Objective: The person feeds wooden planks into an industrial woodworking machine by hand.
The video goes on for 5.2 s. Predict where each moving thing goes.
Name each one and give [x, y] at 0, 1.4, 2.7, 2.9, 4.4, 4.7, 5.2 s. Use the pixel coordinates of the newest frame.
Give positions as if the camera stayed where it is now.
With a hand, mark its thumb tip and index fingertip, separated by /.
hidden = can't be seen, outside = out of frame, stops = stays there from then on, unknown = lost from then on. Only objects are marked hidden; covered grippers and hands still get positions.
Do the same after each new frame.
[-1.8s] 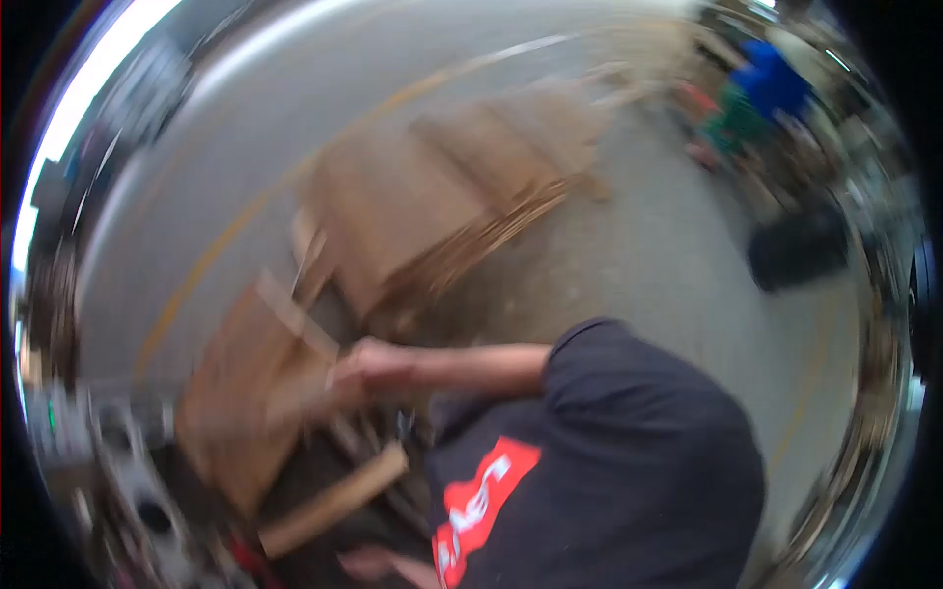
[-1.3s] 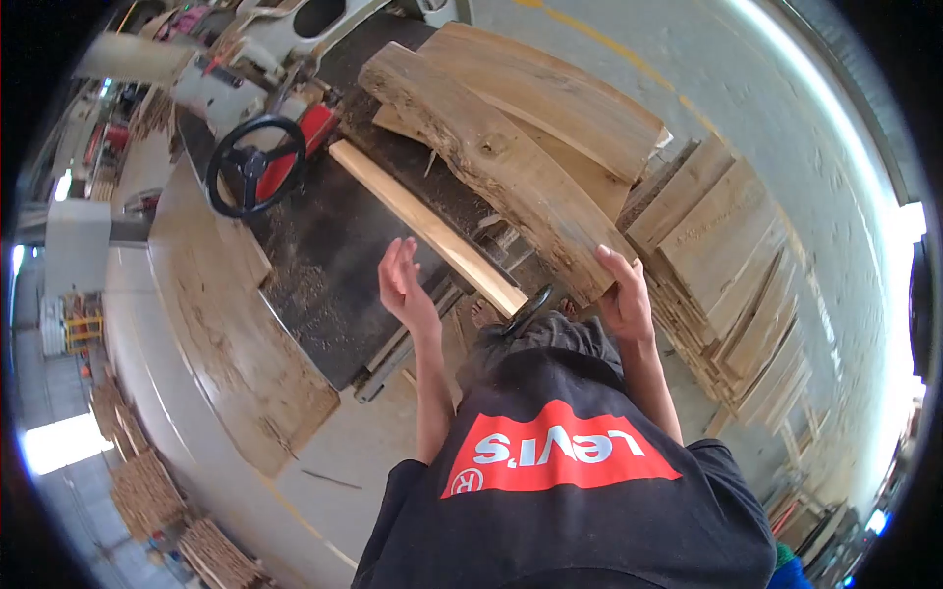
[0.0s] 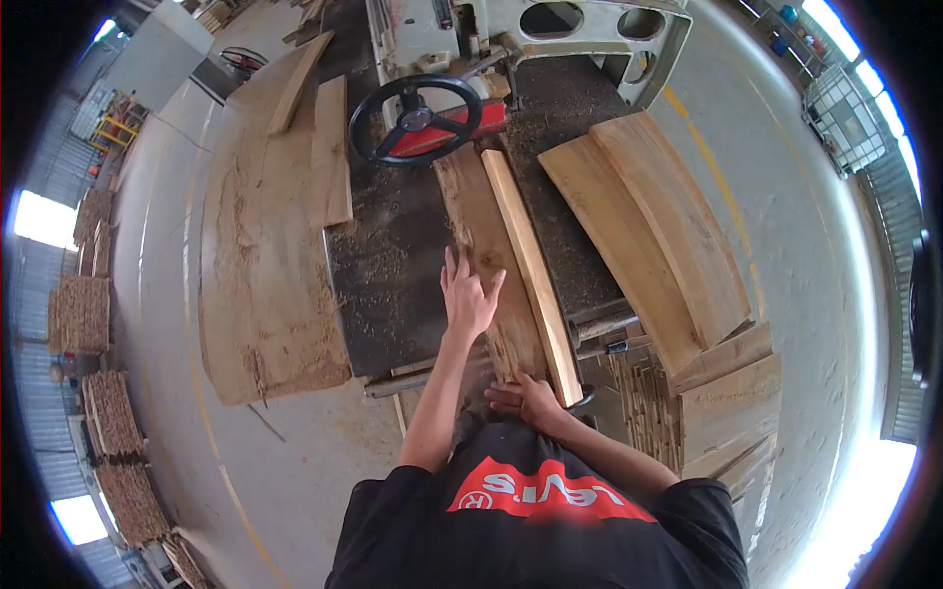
rough bark-edged plank: [489, 265] [451, 179] hidden hidden hidden hidden hidden
straight flat wooden plank: [333, 150] [359, 212] [478, 291] [487, 265] [441, 163] [441, 163] hidden
narrow wooden plank: [298, 82] [298, 82] [298, 82] [298, 82] [278, 195] [311, 219] [342, 301]
left hand: [502, 273]/[476, 272] [356, 278]/[385, 256] [529, 390]/[489, 356] [537, 368]/[499, 332] [293, 245]/[270, 245] [311, 254]/[329, 250] [348, 315]/[379, 285]
right hand: [518, 364]/[500, 381] [482, 299]/[474, 311] [508, 408]/[497, 402] [514, 385]/[502, 388] [475, 267]/[464, 273] [445, 326]/[449, 296] [445, 380]/[441, 322]

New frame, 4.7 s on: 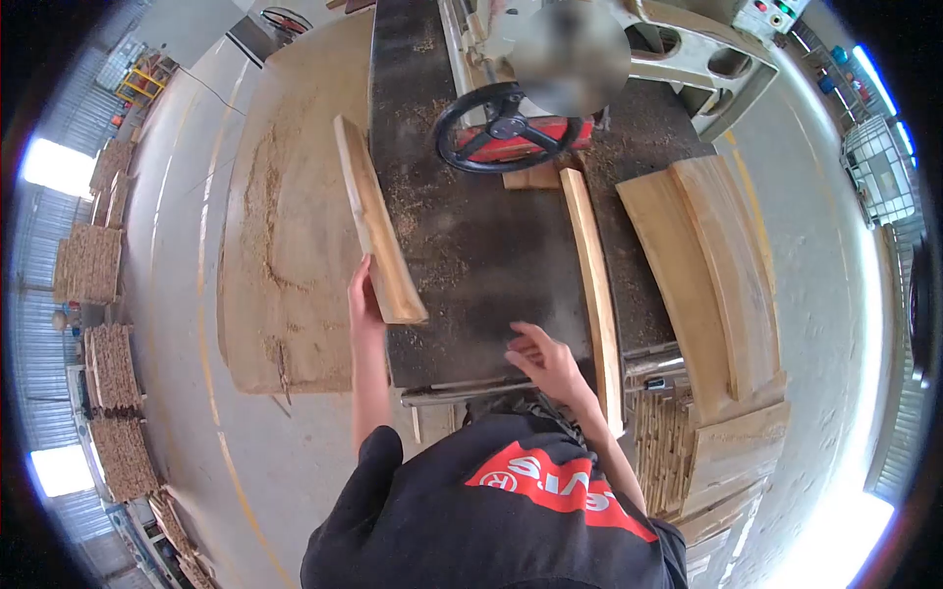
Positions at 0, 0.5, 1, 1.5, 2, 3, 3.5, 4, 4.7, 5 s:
narrow wooden plank: [376, 224] [429, 328] [523, 359] [595, 344] [589, 283] [642, 238] [642, 238] hidden hidden hidden
wide wooden board with knot: [734, 268] [734, 268] [734, 268] [734, 268] [734, 268] [734, 268] [731, 274] [700, 301] [692, 315] [709, 326]
left hand: [364, 255]/[382, 250] [406, 333]/[441, 302] [512, 397]/[506, 380] [554, 381]/[552, 353] [551, 308]/[555, 291] [538, 277]/[527, 251] [575, 361]/[568, 336] [639, 409]/[645, 378] [671, 388]/[652, 353] [671, 368]/[660, 347]
right hand: [511, 358]/[517, 325] [506, 414]/[515, 359] [536, 462]/[545, 439] [565, 420]/[548, 424] [554, 356]/[538, 374] [637, 303]/[630, 305] [758, 336]/[788, 330] [714, 386]/[733, 385] [684, 416]/[695, 418] [693, 434]/[706, 437]

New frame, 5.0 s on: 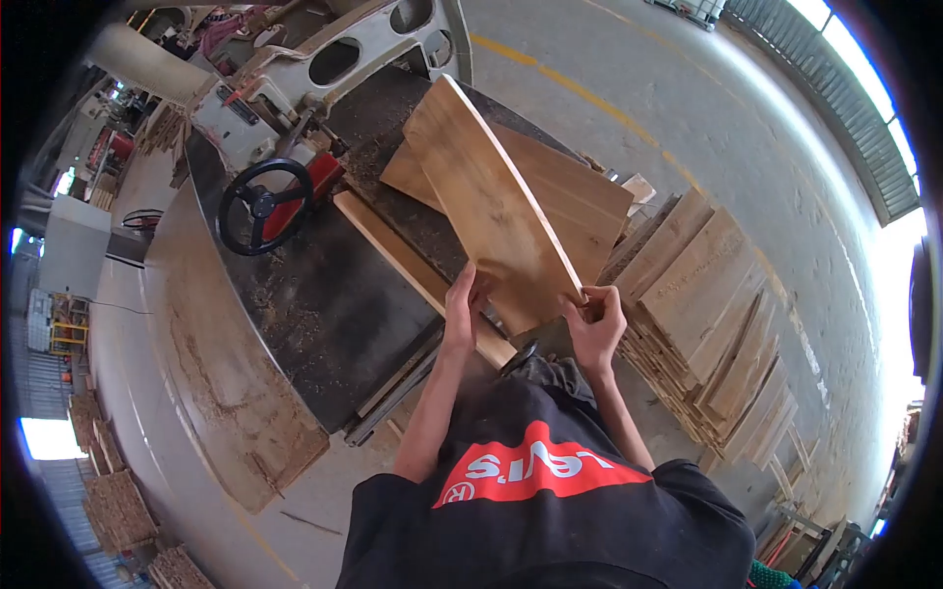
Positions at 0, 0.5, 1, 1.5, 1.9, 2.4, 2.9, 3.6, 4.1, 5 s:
wide wooden board with knot: [494, 206] [456, 282] [408, 337] [364, 365] [358, 336] [337, 286] [300, 257] [292, 231] [292, 231] hidden
wide smooth wooden board: [560, 191] [560, 191] [560, 191] [560, 191] [560, 191] [560, 191] [560, 191] [560, 191] [503, 187] [493, 203]
left hand: [468, 264]/[478, 258] [410, 294]/[442, 269] [394, 347]/[419, 321] [350, 388]/[368, 388] [338, 355]/[353, 357] [340, 294]/[349, 306] [308, 265]/[315, 271] [375, 352]/[354, 339] [493, 297]/[484, 277] [442, 241]/[459, 248]
right hand: [565, 300]/[584, 293] [493, 405]/[483, 398] [496, 446]/[489, 437] [473, 438]/[480, 424] [459, 389]/[461, 399] [443, 353]/[446, 382] [392, 299]/[396, 326] [396, 264]/[402, 260] [595, 214]/[622, 191] [586, 231]/[584, 210]

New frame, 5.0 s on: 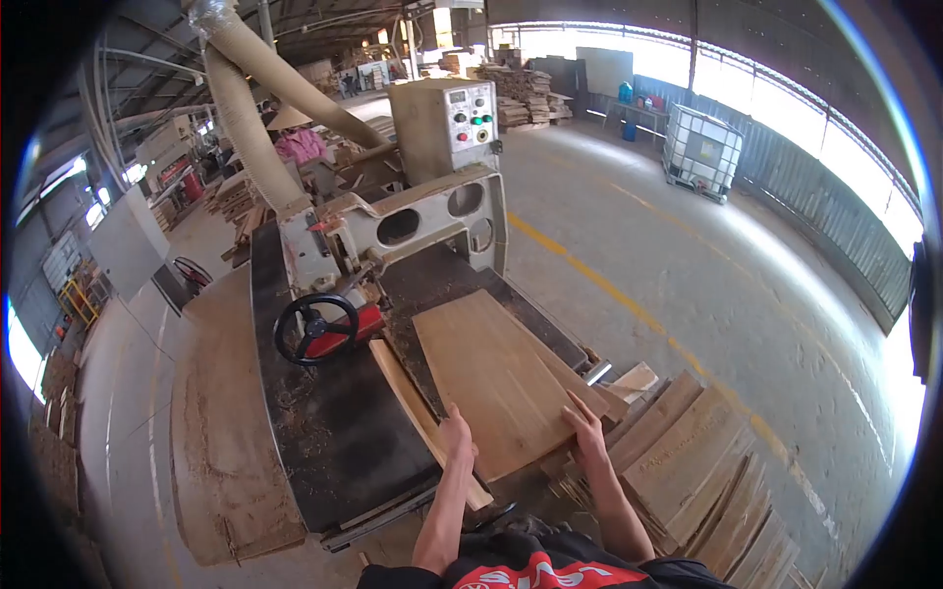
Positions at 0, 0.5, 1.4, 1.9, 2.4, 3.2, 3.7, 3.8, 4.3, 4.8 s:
wide smooth wooden board: [498, 380] [422, 384] [355, 498] [358, 469] [377, 452] [362, 419] [345, 389] [272, 262] stops
long plank with dark edge: [578, 383] [578, 383] [578, 383] [578, 383] [578, 383] [578, 383] [578, 383] [578, 383] [529, 364] [518, 373]
left hand: [452, 403]/[465, 412] [426, 433]/[460, 422] [371, 505]/[386, 502] [359, 523]/[369, 526] [331, 486]/[343, 493] [298, 412]/[314, 428] [323, 430]/[314, 428] [344, 446]/[335, 441] [410, 456]/[408, 448] [467, 428]/[478, 425]
right hand: [567, 409]/[570, 392] [504, 508]/[496, 480] [391, 583]/[347, 558] [416, 551]/[411, 512] [446, 523]/[442, 522] [399, 444]/[395, 464] [377, 407]/[371, 418] [373, 405]/[368, 415] [588, 408]/[604, 409] [553, 438]/[558, 424]

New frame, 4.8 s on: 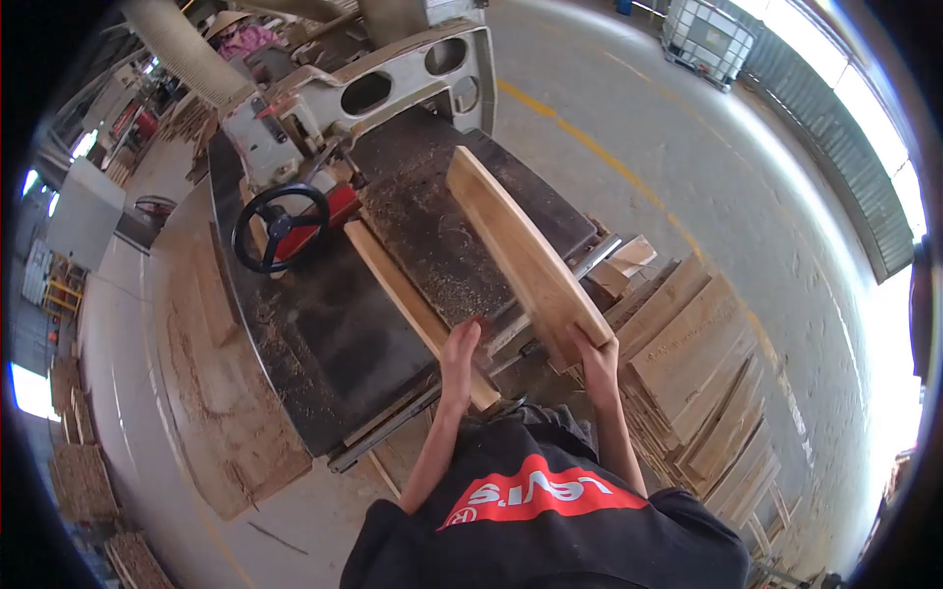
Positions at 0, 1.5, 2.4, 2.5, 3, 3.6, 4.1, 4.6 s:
long plank with dark edge: [528, 253] [373, 356] [357, 305] [353, 293] [338, 283] [318, 263] hidden hidden
light rectangular wooden plank: [212, 287] [212, 287] [212, 287] [212, 287] [212, 287] [194, 364] [247, 396] [278, 399]
left hand: [470, 324]/[481, 316] [371, 375]/[352, 367] [348, 299]/[325, 296] [326, 291]/[307, 289] [236, 359]/[206, 370] [266, 385]/[267, 380] [307, 427]/[333, 395] [407, 460]/[345, 429]
right hand: [570, 331]/[574, 313] [451, 451]/[441, 431] [411, 360]/[414, 383] [395, 341]/[400, 362] [367, 296]/[370, 317] [375, 363]/[378, 371] [373, 431]/[377, 430] [400, 439]/[408, 430]

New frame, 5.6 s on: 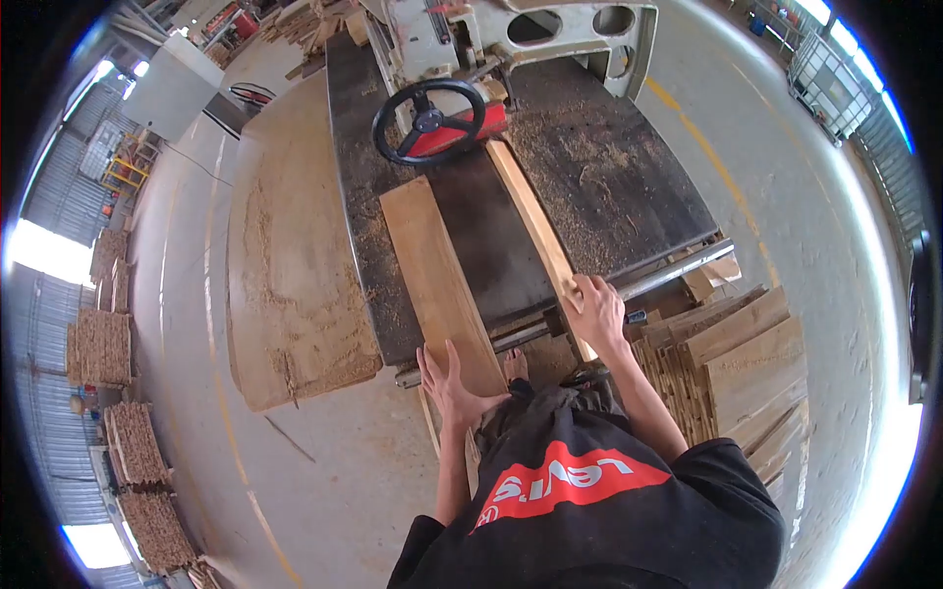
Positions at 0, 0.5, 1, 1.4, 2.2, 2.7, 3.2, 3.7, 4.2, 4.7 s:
long plank with dark edge: [453, 170] [453, 170] [453, 170] [453, 170] [453, 170] [453, 170] [453, 170] [338, 194] [401, 254] [443, 295]
light rectangular wooden plank: [439, 287] [437, 286] [464, 283] [456, 265] [457, 205] [434, 178] [384, 156] [384, 156] hidden hidden
long pale wooden strip: [542, 243] [554, 244] [516, 268] [510, 261] [511, 234] [520, 230] [524, 227] [517, 223] [513, 223] [512, 235]
left hand: [510, 396]/[447, 341] [507, 398]/[451, 345] [534, 395]/[479, 341] [538, 378]/[487, 330] [519, 305]/[477, 254] [499, 252]/[450, 198] [395, 195]/[366, 185] [369, 210]/[335, 210] [393, 288]/[403, 277] [481, 329]/[465, 318]
right hand: [563, 305]/[578, 281] [584, 298]/[589, 274] [559, 323]/[558, 302] [521, 342]/[527, 305] [518, 313]/[522, 278] [524, 311]/[519, 279] [517, 299]/[508, 275] [516, 299]/[508, 276] [528, 327]/[513, 286] [556, 336]/[536, 292]

